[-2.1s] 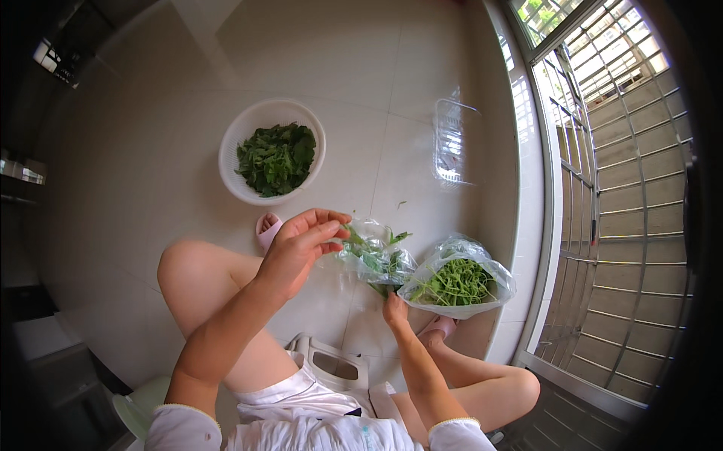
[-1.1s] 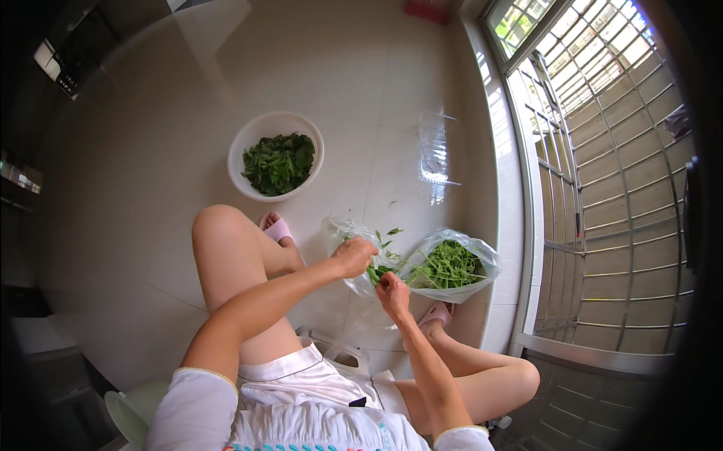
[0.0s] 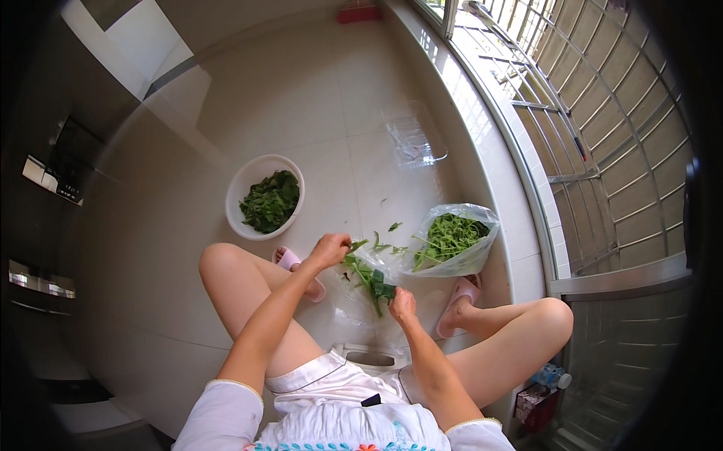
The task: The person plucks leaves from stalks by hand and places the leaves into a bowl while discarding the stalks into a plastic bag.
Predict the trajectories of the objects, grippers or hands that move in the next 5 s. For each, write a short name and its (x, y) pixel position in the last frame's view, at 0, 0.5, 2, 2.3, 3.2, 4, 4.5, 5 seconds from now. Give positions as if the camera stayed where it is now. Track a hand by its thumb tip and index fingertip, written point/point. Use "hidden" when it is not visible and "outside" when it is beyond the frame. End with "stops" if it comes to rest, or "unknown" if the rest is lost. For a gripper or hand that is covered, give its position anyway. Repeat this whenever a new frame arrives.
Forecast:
green stalk with broad leaf: (355, 262) (335, 218) (366, 204) (389, 224) (407, 242) (411, 253) (411, 244) (407, 245)
left hand: (347, 248)/(349, 245) (329, 198)/(331, 197) (359, 196)/(360, 189) (394, 224)/(390, 217) (399, 212)/(399, 212) (401, 219)/(406, 218) stops
right hand: (394, 298)/(394, 296) (407, 236)/(404, 238) (386, 266)/(391, 263) (411, 217)/(411, 216) (410, 225)/(408, 219) (417, 215)/(411, 214) (410, 223)/(408, 220) (409, 222)/(410, 218)

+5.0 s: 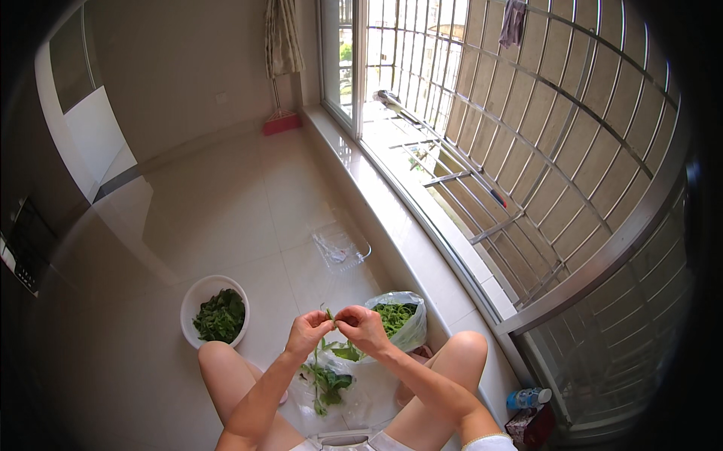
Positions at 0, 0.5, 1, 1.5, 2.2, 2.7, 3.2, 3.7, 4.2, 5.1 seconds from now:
green stalk with broad leaf: (341, 341) (339, 344) (338, 340) (334, 343) (353, 319) (435, 273) (430, 282) (346, 326) (335, 340) (339, 334)
left hand: (332, 323)/(334, 320) (329, 328)/(331, 326) (331, 322)/(334, 320) (330, 323)/(331, 323) (338, 332)/(336, 333) (341, 337)/(337, 336) (376, 320)/(378, 316) (353, 318)/(350, 311) (338, 328)/(335, 326) (339, 331)/(339, 325)
right hand: (338, 321)/(339, 318) (338, 327)/(337, 324) (338, 321)/(336, 321) (339, 317)/(338, 315) (364, 293)/(361, 295) (466, 251)/(462, 250) (450, 263)/(447, 261) (364, 306)/(361, 304) (349, 307)/(350, 305) (343, 319)/(343, 321)

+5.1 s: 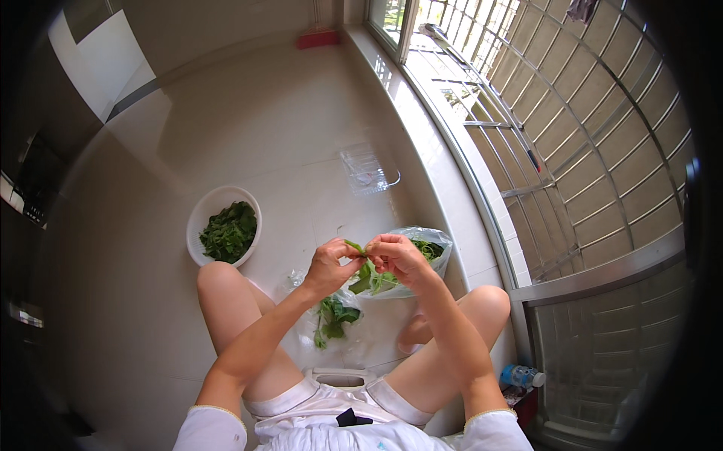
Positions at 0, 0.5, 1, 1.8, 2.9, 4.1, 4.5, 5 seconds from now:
green stalk with broad leaf: (363, 265) (358, 256) (288, 208) (356, 264) (360, 278) (324, 245) (318, 240) (345, 261)
left hand: (362, 261)/(364, 254) (343, 242)/(347, 237) (272, 200)/(275, 194) (350, 268)/(352, 264) (355, 254)/(359, 253) (305, 214)/(310, 213) (299, 210)/(304, 211) (331, 225)/(339, 227)
right hand: (370, 248)/(369, 251) (372, 250)/(372, 254) (420, 247)/(420, 247) (374, 256)/(370, 249) (362, 258)/(361, 260) (383, 266)/(385, 268) (430, 248)/(428, 245) (368, 262)/(366, 244)

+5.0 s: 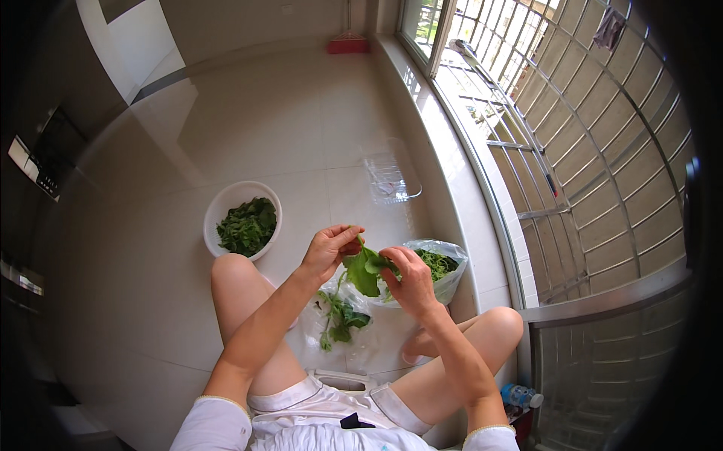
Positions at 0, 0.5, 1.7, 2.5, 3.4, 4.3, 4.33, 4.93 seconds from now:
green stalk with broad leaf: (365, 266) (374, 267) (367, 256) (400, 245) (442, 245) (394, 265) (395, 265) (376, 264)
left hand: (355, 230)/(362, 232) (364, 248)/(368, 244) (355, 237)/(355, 236) (351, 229)/(350, 226) (307, 219)/(306, 214) (366, 263)/(374, 261) (366, 264)/(373, 262) (355, 262)/(361, 261)
right hand: (387, 269)/(387, 251) (394, 257)/(392, 262) (379, 261)/(378, 252) (417, 242)/(418, 235) (452, 241)/(451, 233) (409, 256)/(407, 249) (407, 256)/(407, 250) (452, 235)/(450, 232)

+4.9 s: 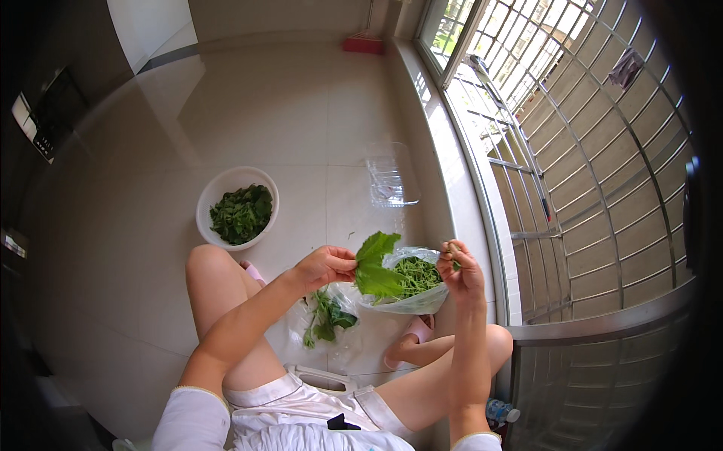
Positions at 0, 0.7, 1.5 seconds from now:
left hand: (354, 262)/(360, 262) (362, 262)/(363, 263) (371, 268)/(375, 268)
right hand: (453, 247)/(451, 243) (388, 270)/(385, 265) (379, 271)/(381, 269)

